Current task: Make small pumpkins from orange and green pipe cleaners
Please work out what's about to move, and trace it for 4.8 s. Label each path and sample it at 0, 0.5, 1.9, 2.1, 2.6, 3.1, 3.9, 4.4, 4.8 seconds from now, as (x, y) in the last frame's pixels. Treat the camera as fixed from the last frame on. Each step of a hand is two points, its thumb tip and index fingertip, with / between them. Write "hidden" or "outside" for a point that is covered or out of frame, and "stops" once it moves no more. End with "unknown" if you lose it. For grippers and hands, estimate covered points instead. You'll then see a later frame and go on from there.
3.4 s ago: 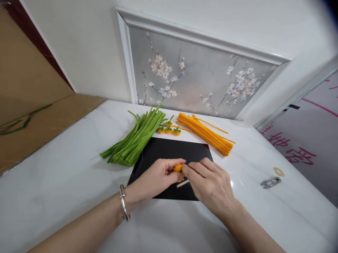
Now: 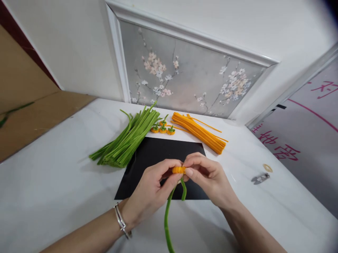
orange pipe cleaner pumpkin with long green stem: (178, 171) (180, 172) (180, 170) (180, 173) (177, 169) (174, 163) (176, 169) (178, 166) (179, 169)
left hand: (179, 174)/(185, 169) (181, 174)/(187, 170) (176, 173)/(184, 171) (178, 174)/(186, 171) (176, 175)/(178, 160) (173, 170)/(174, 154) (178, 173)/(181, 165) stops
right hand: (187, 170)/(184, 170) (188, 175)/(185, 173) (186, 173)/(183, 172) (188, 175)/(184, 174) (187, 172)/(187, 169) (189, 163)/(187, 160) (182, 167)/(179, 166) (188, 164)/(183, 161) (186, 166)/(181, 158)

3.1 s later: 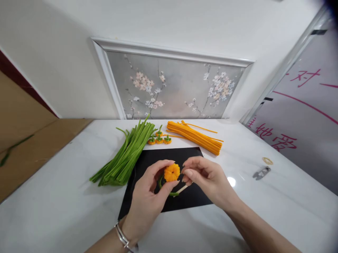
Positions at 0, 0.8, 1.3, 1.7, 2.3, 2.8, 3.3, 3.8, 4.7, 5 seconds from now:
orange pipe cleaner pumpkin with long green stem: (172, 173) (175, 179) (177, 176) (178, 178) (175, 172) (176, 176) (178, 178) (178, 177) (182, 180) (182, 175)
left hand: (173, 180)/(171, 164) (178, 182)/(180, 174) (177, 182)/(180, 171) (179, 183)/(181, 173) (177, 178)/(176, 168) (178, 182)/(181, 172) (178, 184)/(183, 175) (179, 183)/(182, 171) (177, 182)/(182, 176) (180, 186)/(181, 168)
right hand: (185, 171)/(184, 169) (180, 176)/(178, 175) (186, 171)/(181, 169) (185, 174)/(178, 167) (187, 171)/(179, 167) (184, 171)/(179, 176) (180, 173)/(180, 177) (183, 171)/(180, 175) (182, 170)/(182, 174) (183, 168)/(181, 170)

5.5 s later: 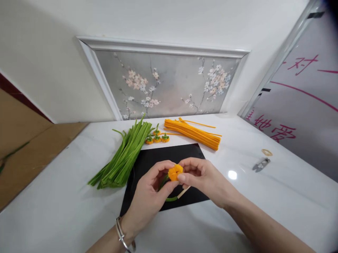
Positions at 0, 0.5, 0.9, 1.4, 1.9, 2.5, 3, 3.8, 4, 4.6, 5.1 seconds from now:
orange pipe cleaner pumpkin with long green stem: (175, 173) (174, 173) (173, 176) (172, 173) (173, 176) (171, 177) (170, 179) (176, 175) (178, 170) (178, 169) (176, 173)
left hand: (176, 179)/(175, 168) (174, 180)/(175, 167) (174, 183)/(180, 169) (172, 178)/(175, 163) (177, 182)/(181, 167) (174, 180)/(181, 168) (175, 180)/(180, 178) (179, 185)/(177, 166) (172, 178)/(170, 164) (176, 175)/(177, 171) (175, 179)/(175, 176)
right hand: (177, 174)/(177, 172) (182, 167)/(180, 169) (177, 178)/(179, 172) (188, 172)/(179, 172) (188, 177)/(177, 178) (184, 178)/(177, 182) (184, 177)/(178, 183) (178, 177)/(176, 171) (180, 175)/(179, 165) (179, 174)/(175, 164) (180, 178)/(177, 174)

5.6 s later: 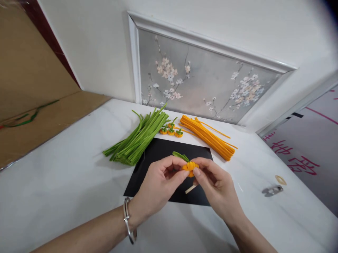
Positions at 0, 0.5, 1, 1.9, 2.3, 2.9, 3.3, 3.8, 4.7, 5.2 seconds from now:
orange pipe cleaner pumpkin with long green stem: (190, 168) (192, 167) (189, 167) (187, 169) (191, 166) (186, 165) (171, 146) (176, 161) (173, 164) (174, 179)
left hand: (190, 170)/(192, 170) (190, 165)/(190, 165) (190, 168)/(191, 164) (187, 168)/(190, 163) (188, 174)/(191, 158) (187, 172)/(191, 158) (171, 148)/(172, 141) (177, 158)/(182, 155) (181, 160)/(180, 159) (186, 182)/(189, 176)
right hand: (195, 170)/(191, 165) (195, 169)/(191, 163) (195, 167)/(188, 163) (189, 169)/(184, 162) (196, 162)/(187, 161) (199, 158)/(189, 159) (190, 161)/(190, 157) (197, 160)/(190, 159) (188, 173)/(183, 169) unknown

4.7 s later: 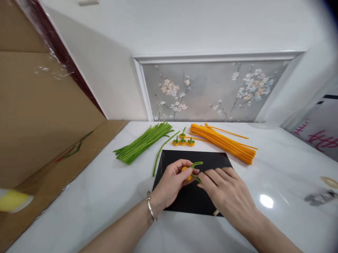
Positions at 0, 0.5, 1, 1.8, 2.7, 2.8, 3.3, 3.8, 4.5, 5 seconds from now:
orange pipe cleaner pumpkin with long green stem: (187, 173) (192, 187) (194, 186) (196, 175) (194, 171) (195, 170) (198, 174) (198, 173) (198, 169) (197, 167)
left hand: (195, 168)/(194, 167) (204, 190)/(206, 183) (202, 186)/(205, 187) (200, 172)/(203, 169) (191, 163)/(196, 156) (194, 165)/(197, 157) (200, 174)/(206, 166) (205, 179)/(208, 165) (198, 173)/(201, 158) (199, 167)/(201, 162)

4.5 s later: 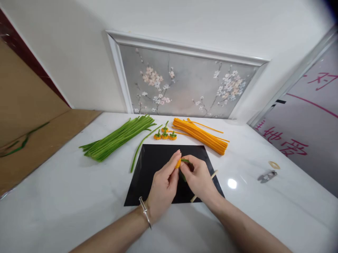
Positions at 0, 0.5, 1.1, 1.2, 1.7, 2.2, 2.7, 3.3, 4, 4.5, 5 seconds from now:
orange pipe cleaner pumpkin with long green stem: (178, 164) (178, 162) (179, 168) (179, 168) (180, 170) stops
left hand: (179, 168)/(182, 153) (180, 163)/(182, 157) (179, 164)/(183, 163) (179, 164)/(183, 164) (182, 166)/(183, 166) (184, 168)/(185, 167) (183, 167)/(185, 166) (182, 169)/(186, 168) (185, 167)/(185, 168) (183, 168)/(186, 166) (185, 178)/(184, 165)
right hand: (181, 162)/(177, 164) (186, 157)/(181, 157) (186, 170)/(177, 170) (186, 171)/(181, 174) (184, 174)/(184, 175) (182, 173)/(184, 169) (184, 172)/(182, 169) (184, 176)/(184, 173) (186, 171)/(181, 171) (186, 171)/(178, 172) (190, 169)/(178, 173)

